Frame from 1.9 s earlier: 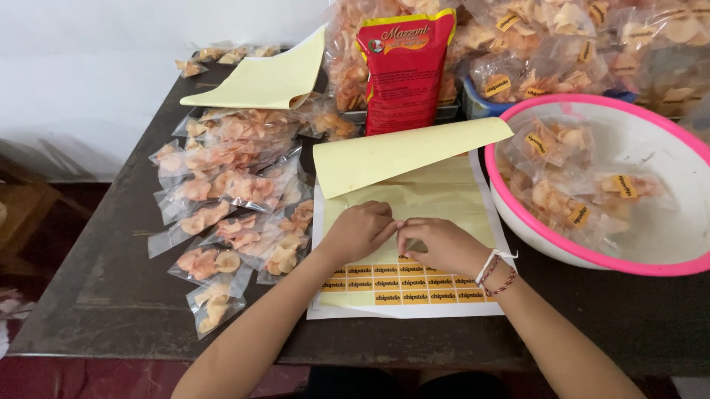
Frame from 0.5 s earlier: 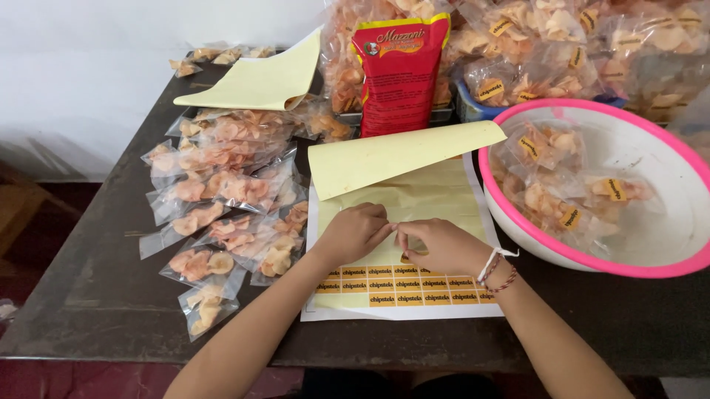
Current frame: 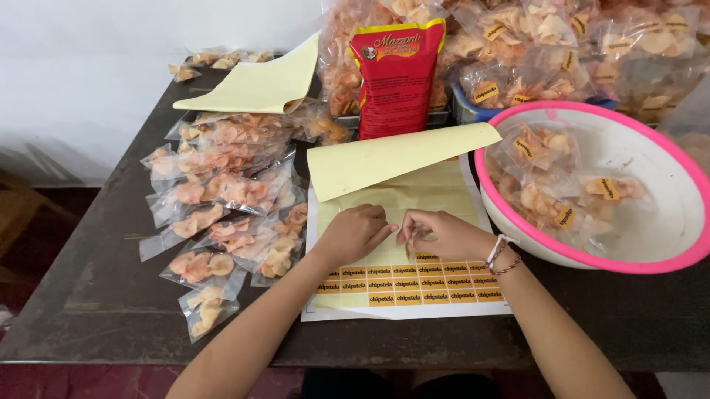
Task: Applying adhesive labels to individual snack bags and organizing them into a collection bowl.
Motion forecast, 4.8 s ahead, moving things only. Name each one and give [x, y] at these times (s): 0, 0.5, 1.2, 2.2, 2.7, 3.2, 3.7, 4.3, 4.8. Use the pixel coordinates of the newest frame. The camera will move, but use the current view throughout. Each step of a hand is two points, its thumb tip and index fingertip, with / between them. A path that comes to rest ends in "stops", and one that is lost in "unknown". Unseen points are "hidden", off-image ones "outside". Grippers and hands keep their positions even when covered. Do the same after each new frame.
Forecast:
yellow chipstela sticker label: [407, 250] [399, 241] [402, 204] hidden hidden hidden hidden [401, 148] [425, 175]
small clear bag of chips: [243, 192] [243, 192] [243, 192] [243, 192] [243, 192] [252, 192] [291, 193] [380, 191] [386, 192]
left hand: [395, 228]/[381, 238] [395, 228]/[380, 238] [388, 222]/[377, 227] [380, 231]/[379, 222] [347, 228]/[347, 220] [373, 222]/[370, 216] [386, 222]/[381, 217] [380, 196]/[377, 186] [377, 191]/[380, 185]
right hand: [409, 244]/[409, 242] [406, 243]/[405, 234] [411, 208]/[424, 198] [333, 230]/[306, 209] [296, 197]/[272, 193] [280, 196]/[285, 195] [319, 192]/[322, 186] [396, 184]/[403, 174] [423, 181]/[444, 150]

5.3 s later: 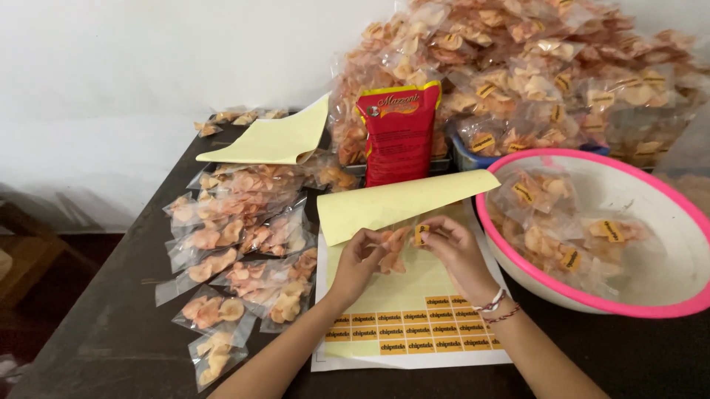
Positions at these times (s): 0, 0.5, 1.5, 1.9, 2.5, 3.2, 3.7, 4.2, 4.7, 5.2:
yellow chipstela sticker label: [422, 234] [408, 241] [411, 248] [411, 248] [410, 249] [410, 249] [411, 249] [416, 250] [419, 249] [412, 248]
small clear bag of chips: [392, 248] [395, 253] [401, 261] [401, 261] [401, 262] [404, 262] [405, 261] [409, 261] [410, 259] [404, 259]
left hand: [390, 244]/[389, 239] [391, 245]/[398, 238] [398, 251]/[401, 245] [398, 251]/[401, 246] [398, 252]/[401, 247] [393, 250]/[400, 248] [396, 251]/[402, 250] [402, 255]/[407, 256] [402, 256]/[407, 253] [395, 250]/[403, 248]
right hand: [421, 235]/[418, 225] [409, 241]/[407, 232] [402, 248]/[406, 233] [402, 248]/[407, 232] [401, 249]/[406, 233] [401, 249]/[408, 231] [402, 249]/[408, 232] [405, 252]/[411, 227] [406, 249]/[414, 225] [406, 249]/[414, 222]

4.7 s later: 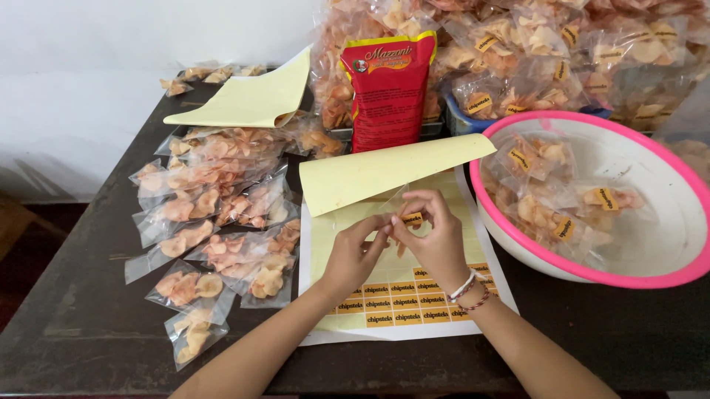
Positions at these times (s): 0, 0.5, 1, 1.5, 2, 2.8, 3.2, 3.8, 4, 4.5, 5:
yellow chipstela sticker label: [409, 219] [403, 218] [408, 220] [408, 220] [403, 218] [402, 218] [403, 218] [404, 216] [401, 217] [396, 214] [393, 210]
left hand: [392, 228]/[396, 223] [384, 221]/[393, 218] [390, 226]/[399, 221] [391, 229]/[398, 217] [384, 222]/[393, 216] [382, 219]/[391, 212] [385, 220]/[393, 214] [385, 220]/[393, 215] [395, 225]/[391, 215] [390, 224]/[387, 214] [382, 219]/[385, 212]
right hand: [396, 219]/[405, 194] [395, 220]/[405, 190] [396, 222]/[405, 191] [395, 223]/[406, 193] [400, 219]/[408, 189] [400, 219]/[413, 187] [399, 219]/[413, 190] [398, 218]/[410, 190] [396, 219]/[407, 192] [402, 217]/[413, 188] [401, 212]/[419, 186]

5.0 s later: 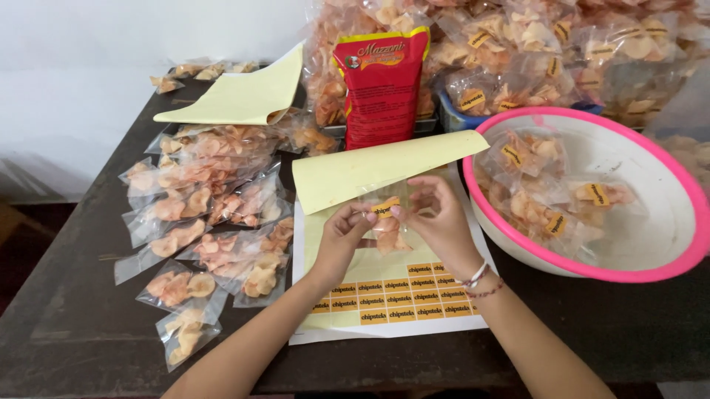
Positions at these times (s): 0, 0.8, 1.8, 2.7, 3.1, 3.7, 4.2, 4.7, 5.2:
left hand: [375, 216]/[377, 209] [378, 214]/[373, 215] [366, 210]/[372, 216] [353, 205]/[367, 214] [369, 214]/[371, 212] [368, 210]/[374, 211] [366, 209]/[370, 211] [384, 221]/[374, 212] [382, 220]/[373, 210]
right hand: [393, 209]/[411, 183] [391, 208]/[388, 195] stops

